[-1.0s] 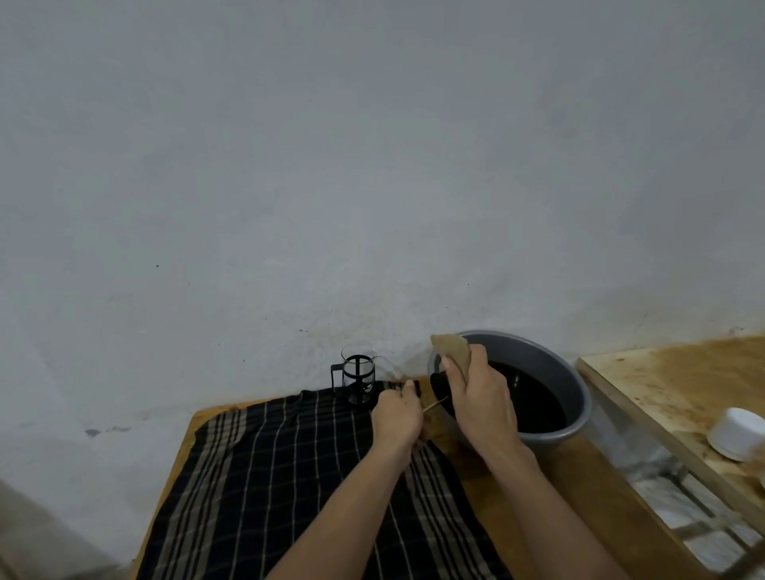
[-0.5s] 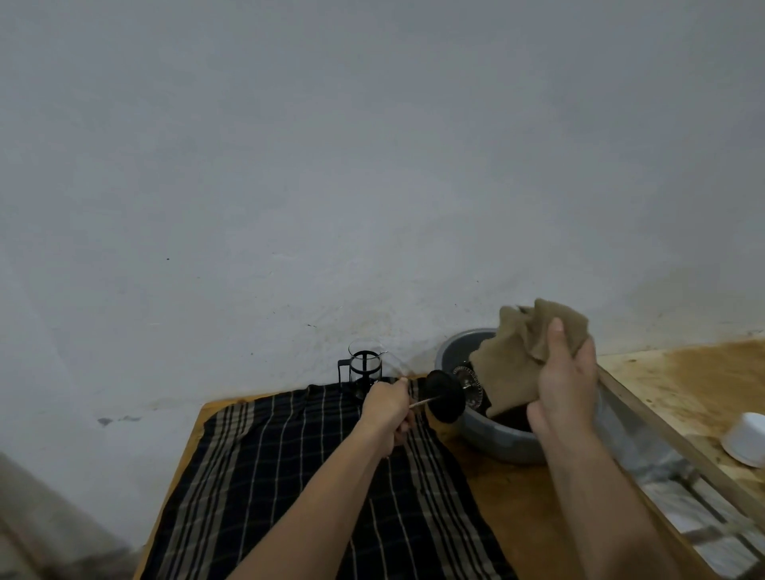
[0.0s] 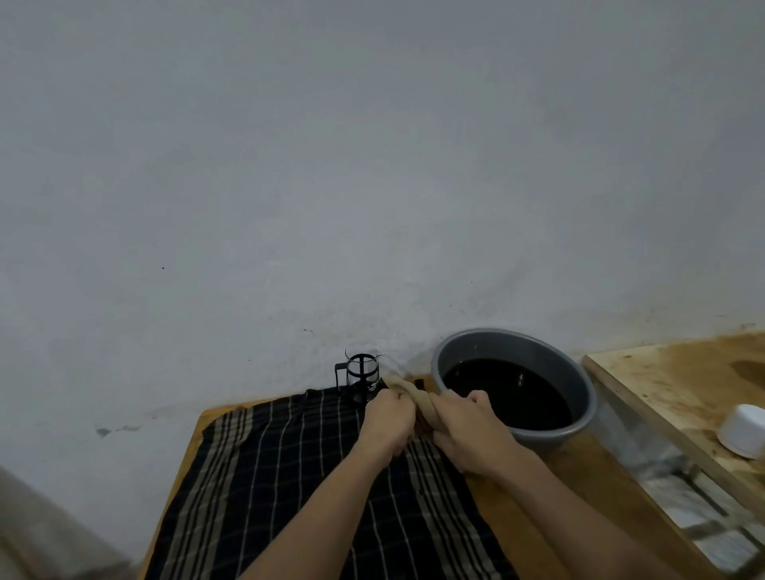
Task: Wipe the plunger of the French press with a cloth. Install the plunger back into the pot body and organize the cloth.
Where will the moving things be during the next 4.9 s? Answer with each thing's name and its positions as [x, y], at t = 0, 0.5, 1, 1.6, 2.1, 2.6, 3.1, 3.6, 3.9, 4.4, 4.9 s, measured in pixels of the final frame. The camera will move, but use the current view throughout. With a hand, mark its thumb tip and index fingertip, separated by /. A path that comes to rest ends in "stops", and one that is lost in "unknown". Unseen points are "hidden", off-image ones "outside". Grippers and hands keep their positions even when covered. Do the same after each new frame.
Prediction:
tan wiping cloth: [418, 401] [413, 403] [457, 418] [504, 376] [460, 411] [490, 426] [530, 492] [499, 523] stops
French press plunger with black lid: [435, 408] [432, 422] [429, 437] [419, 421] [435, 449] [452, 453] [423, 509] [410, 507] [400, 450] [373, 324] [363, 347]
left hand: [399, 397]/[413, 416] [401, 385]/[406, 393] [429, 419]/[440, 397] [426, 414]/[434, 396] [439, 437]/[450, 446] [458, 457]/[466, 471] [440, 480]/[446, 493] [430, 475]/[436, 484] [413, 428]/[422, 425] [334, 359]/[327, 362] [340, 363]/[338, 369]
right hand: [432, 423]/[424, 417] [415, 430]/[413, 437] [433, 396]/[430, 392] [497, 359]/[495, 352] [453, 378]/[452, 394] [484, 398]/[487, 420] [517, 493]/[526, 504] [461, 437]/[466, 426] [409, 402]/[410, 390] [380, 290]/[384, 281] [364, 313]/[367, 306]

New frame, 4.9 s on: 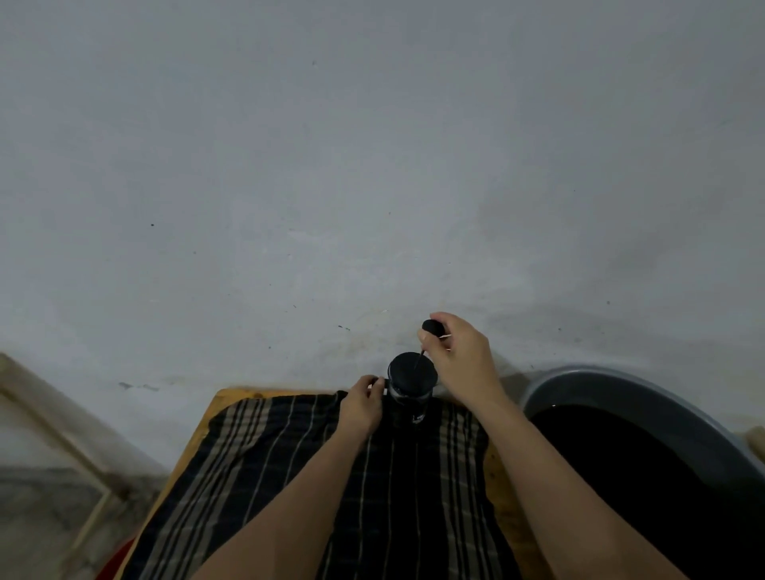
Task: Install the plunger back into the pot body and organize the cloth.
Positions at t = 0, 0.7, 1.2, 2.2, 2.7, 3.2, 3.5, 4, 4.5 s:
left hand: [380, 377]/[377, 379] [379, 377]/[379, 378] [378, 375]/[381, 378] [372, 420]/[367, 435] outside outside outside outside outside
right hand: [422, 330]/[429, 315] [406, 363]/[408, 348] [404, 367]/[407, 350] [405, 399]/[414, 382] outside outside outside outside outside

